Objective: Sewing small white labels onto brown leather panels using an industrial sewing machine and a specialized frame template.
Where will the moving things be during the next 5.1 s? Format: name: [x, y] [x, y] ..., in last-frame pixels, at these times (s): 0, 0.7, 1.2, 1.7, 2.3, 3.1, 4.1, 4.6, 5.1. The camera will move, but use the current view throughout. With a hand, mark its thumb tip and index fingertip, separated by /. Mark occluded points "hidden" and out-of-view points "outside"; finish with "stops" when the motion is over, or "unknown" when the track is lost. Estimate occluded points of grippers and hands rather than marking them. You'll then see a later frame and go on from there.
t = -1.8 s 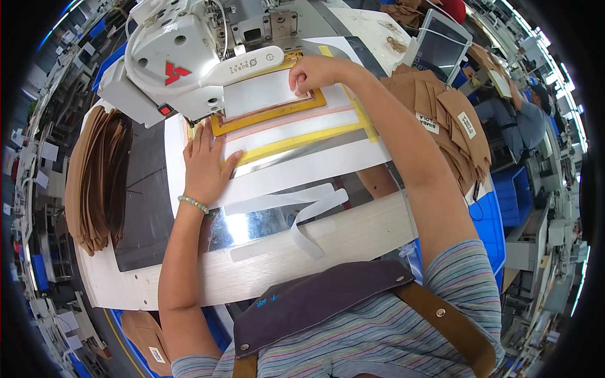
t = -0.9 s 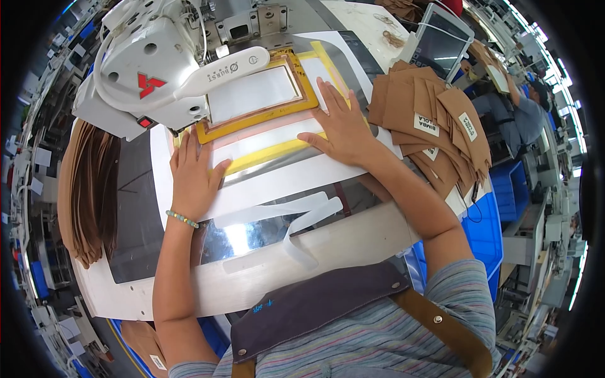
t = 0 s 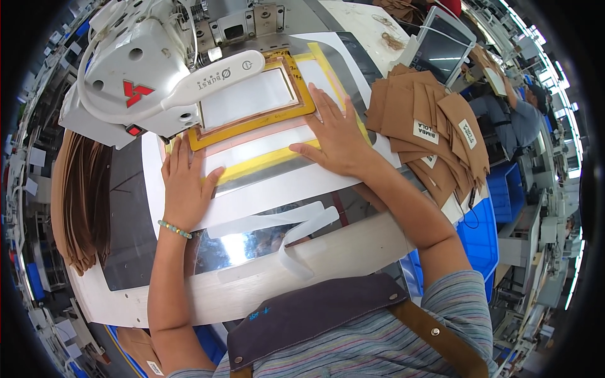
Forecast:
left hand: [218, 169]/[200, 144] [221, 169]/[201, 143] [220, 169]/[201, 142] [222, 168]/[202, 142] [222, 168]/[201, 143] [222, 168]/[202, 143] [227, 167]/[205, 142] [75, 170]/[69, 167] [67, 174]/[65, 176]
right hand: [293, 149]/[305, 112] [317, 106]/[312, 92] [276, 94]/[268, 89] [274, 108]/[272, 103] [286, 98]/[283, 95] [301, 99]/[292, 105] [211, 115]/[206, 116] [308, 105]/[299, 110] [306, 106]/[300, 112]

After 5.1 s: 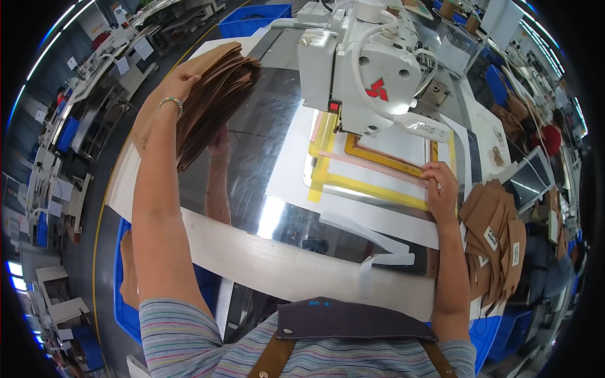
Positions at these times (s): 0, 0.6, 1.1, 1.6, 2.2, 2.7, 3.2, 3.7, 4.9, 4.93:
large plain brown panel: [170, 90] [178, 85] [174, 59] [279, 137] [282, 139] [375, 148] [407, 150] [407, 150] [404, 171] [404, 171]
left hand: [197, 79]/[193, 80] [202, 78]/[195, 79] [169, 60]/[172, 62] [261, 182]/[268, 172] [200, 172]/[205, 164] [284, 150]/[295, 142] [316, 159]/[330, 145] [314, 162]/[324, 145] [305, 144]/[313, 139] [306, 145]/[314, 141]
right hand: [432, 175]/[427, 176] [432, 179]/[426, 178] [430, 178]/[425, 177] [379, 190]/[371, 180] [334, 181]/[332, 175] [423, 193]/[423, 188] [440, 204]/[448, 187] [439, 205]/[447, 189] [396, 331]/[391, 326] [390, 335]/[386, 330]

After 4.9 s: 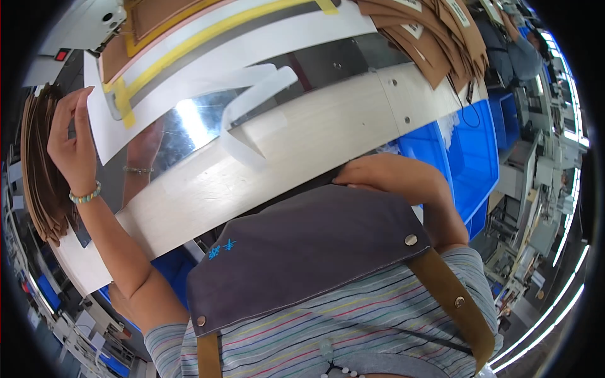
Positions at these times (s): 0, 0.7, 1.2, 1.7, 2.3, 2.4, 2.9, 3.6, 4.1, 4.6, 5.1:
left hand: [83, 101]/[87, 90] [245, 185]/[251, 171] [277, 210]/[291, 199] [271, 214]/[286, 197] [362, 342]/[388, 337] [350, 353]/[374, 351] [403, 295]/[433, 286] [314, 341]/[334, 344] [267, 236]/[282, 215] [162, 145]/[177, 121] [245, 138]/[224, 109]
right hand: [350, 189]/[343, 185] [285, 179]/[278, 164] [269, 145]/[259, 127] [275, 173]/[265, 156] [306, 156]/[311, 125] [303, 153]/[308, 125] [300, 154]/[307, 123] [326, 174]/[316, 164] [314, 169]/[306, 158] [305, 171]/[298, 154] [347, 179]/[330, 163]

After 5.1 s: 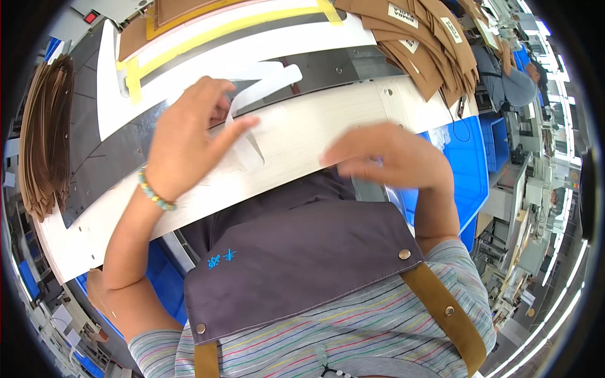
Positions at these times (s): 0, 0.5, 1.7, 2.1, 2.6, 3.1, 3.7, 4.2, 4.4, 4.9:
small brown piece with white label: [447, 30] [447, 30] [447, 30] [447, 30] [447, 30] [447, 30] [447, 30] [456, 33] outside outside
curled white backing strip: [244, 98] [226, 69] [209, 66] [221, 49] [224, 18] [198, 20] [201, 0] stops
flat white backing strip: [227, 74] [227, 74] [227, 74] [225, 63] [236, 37] [204, 35] [212, 25] stops
left hand: [246, 123]/[229, 93] [185, 98]/[182, 97] [166, 113]/[177, 83] [209, 121]/[214, 74] [193, 80]/[201, 47] [186, 74]/[178, 39] [115, 70]/[116, 53] [182, 42]/[177, 14] [178, 41]/[161, 20] [128, 53]/[119, 41]
right hand: [345, 171]/[329, 156] [276, 57]/[274, 50] [284, 72]/[267, 55] [268, 72]/[252, 42] [291, 15]/outside [242, 50]/[249, 16] outside [463, 28]/[467, 33] outside outside

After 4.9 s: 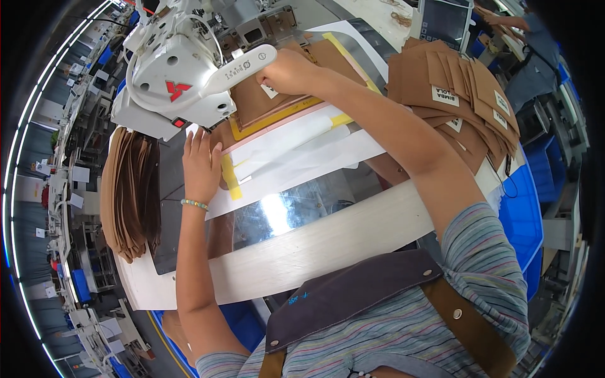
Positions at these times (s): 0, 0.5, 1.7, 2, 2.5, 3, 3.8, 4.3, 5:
large plain brown panel: [279, 94] [279, 94] [279, 94] [279, 94] [279, 94] [279, 94] [292, 128] [290, 126] [283, 129]
small brown piece with white label: [265, 90] [268, 94] [273, 93] [272, 89] [270, 89] [271, 106] [289, 127] [288, 127] [281, 130]
left hand: [218, 147]/[205, 133] [227, 123]/[227, 117] [217, 124]/[217, 110] [215, 106]/[216, 91] [210, 94]/[215, 84] [206, 130]/[206, 119] [237, 163]/[240, 145] [263, 154]/[265, 131] [263, 153]/[260, 132]
right hand: [268, 81]/[264, 84] [263, 98]/[263, 97] [266, 114]/[249, 122] [264, 111]/[247, 119] [259, 111]/[244, 121] [254, 110]/[239, 113] [285, 119]/[273, 118] [331, 109]/[316, 97] [323, 111]/[310, 99]

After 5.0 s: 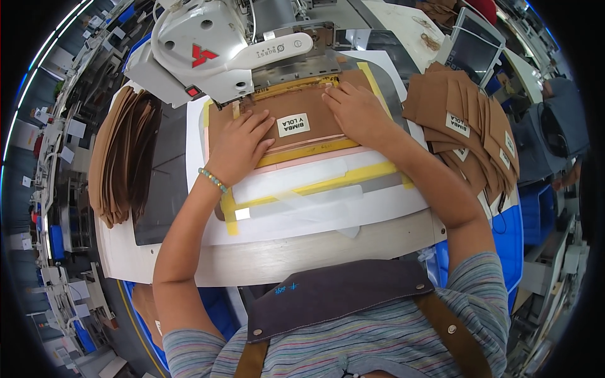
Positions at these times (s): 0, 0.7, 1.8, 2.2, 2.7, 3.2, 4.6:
large plain brown panel: [293, 121] [263, 127] [223, 137] [221, 140] [220, 137] [216, 128] [228, 107]
small brown piece with white label: [292, 122] [265, 125] [227, 131] [228, 134] [228, 132] [227, 124] [224, 104]
left hand: [268, 141]/[270, 120] [280, 143]/[281, 122] [221, 154]/[228, 133] [242, 168]/[250, 146] unknown
right hand: [337, 112]/[326, 97] [310, 117]/[297, 105] [301, 105]/[288, 99] [282, 158]/[260, 153] [280, 158]/[260, 151] [283, 147]/[261, 139] [399, 314]/[388, 326]

